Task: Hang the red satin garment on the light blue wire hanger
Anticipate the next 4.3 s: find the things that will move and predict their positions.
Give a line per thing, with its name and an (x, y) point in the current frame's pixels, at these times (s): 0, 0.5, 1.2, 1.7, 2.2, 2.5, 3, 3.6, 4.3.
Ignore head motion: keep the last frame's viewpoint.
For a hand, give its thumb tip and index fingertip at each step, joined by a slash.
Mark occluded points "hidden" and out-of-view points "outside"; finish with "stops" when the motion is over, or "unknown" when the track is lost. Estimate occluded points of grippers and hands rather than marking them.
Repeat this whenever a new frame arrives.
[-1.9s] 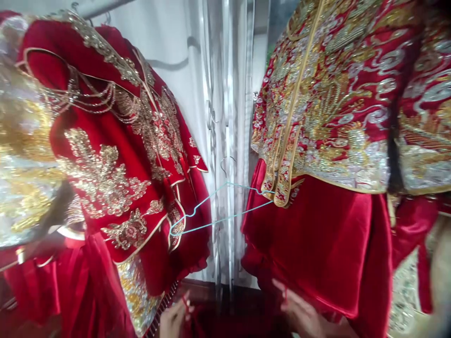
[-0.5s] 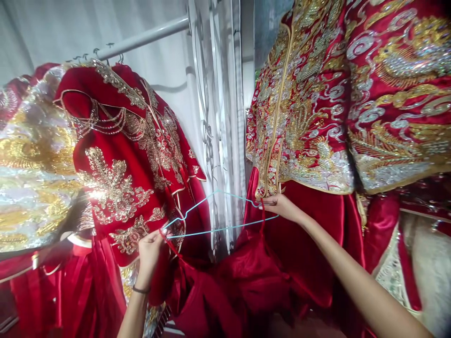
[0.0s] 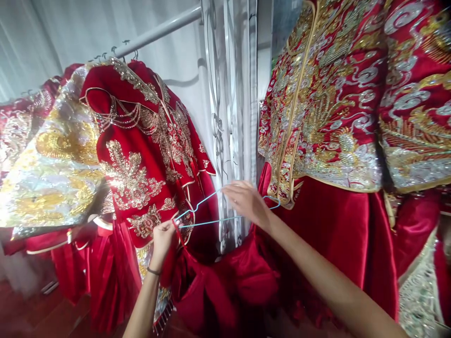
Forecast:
red satin dress: (227, 280) (231, 287) (234, 287) (233, 295) (238, 299) (241, 298) (238, 303) (234, 294) (233, 261)
light blue wire hanger: (223, 206) (233, 205) stops
left hand: (180, 223)/(180, 222) (194, 207)/(190, 215) (197, 257)/(195, 259) (188, 285)/(183, 300) (171, 260)/(172, 258) (177, 264)/(178, 257) (188, 280)/(188, 273) (177, 240)/(176, 232) (183, 210)/(183, 208)
right hand: (230, 195)/(219, 191) (205, 199)/(206, 204) (279, 242)/(278, 240) (284, 278)/(286, 292) (301, 298)/(299, 299) (319, 297)/(324, 298) (304, 302)/(307, 290) (299, 244)/(301, 233) (295, 207)/(291, 206)

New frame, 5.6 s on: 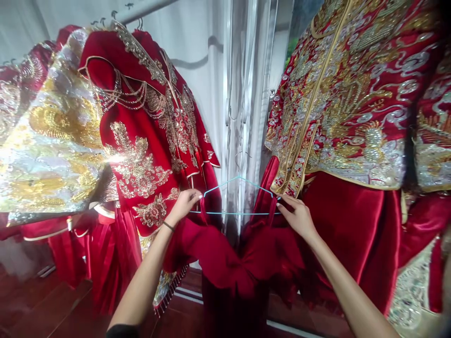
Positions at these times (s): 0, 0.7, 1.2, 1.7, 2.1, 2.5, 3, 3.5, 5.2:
red satin dress: (238, 270) (236, 270) (236, 267) (242, 262) (255, 253) (257, 255) (247, 263) (240, 261) hidden
light blue wire hanger: (240, 196) (242, 193) (243, 193) (237, 191) (246, 190) (239, 192) stops
left hand: (202, 195)/(202, 198) (182, 221)/(187, 216) (200, 194)/(203, 191) (203, 196)/(201, 201) (265, 201)/(264, 197) (275, 204)/(269, 209) (263, 209)/(268, 213) (205, 194)/(199, 191) unknown
right hand: (278, 203)/(275, 195) (205, 197)/(206, 200) (207, 196)/(203, 194) (242, 193)/(241, 181) (291, 214)/(294, 218) (291, 192)/(290, 196) (274, 206)/(277, 195) (274, 198)/(277, 193) unknown

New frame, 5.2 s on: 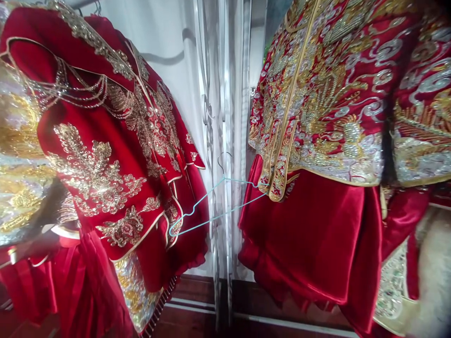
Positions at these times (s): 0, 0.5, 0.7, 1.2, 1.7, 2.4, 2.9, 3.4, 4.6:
red satin dress: hidden hidden hidden (228, 304) (233, 287) (227, 284) (225, 295) (221, 293) (229, 296)

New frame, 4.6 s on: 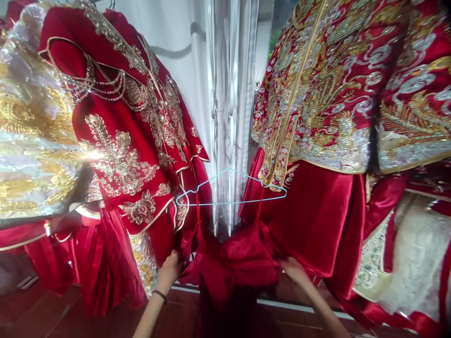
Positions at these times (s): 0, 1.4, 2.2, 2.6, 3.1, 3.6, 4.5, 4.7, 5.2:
red satin dress: (231, 270) (231, 242) (240, 248) (229, 250) (223, 253) (233, 244) (240, 250) (240, 248) (234, 251)
left hand: (183, 261)/(180, 261) (182, 193)/(183, 193) (197, 199)/(196, 196) (180, 223)/(183, 210) (183, 197)/(185, 196) (192, 196)/(192, 193) (260, 190)/(257, 198) (255, 195)/(256, 202) (213, 191)/(213, 182)

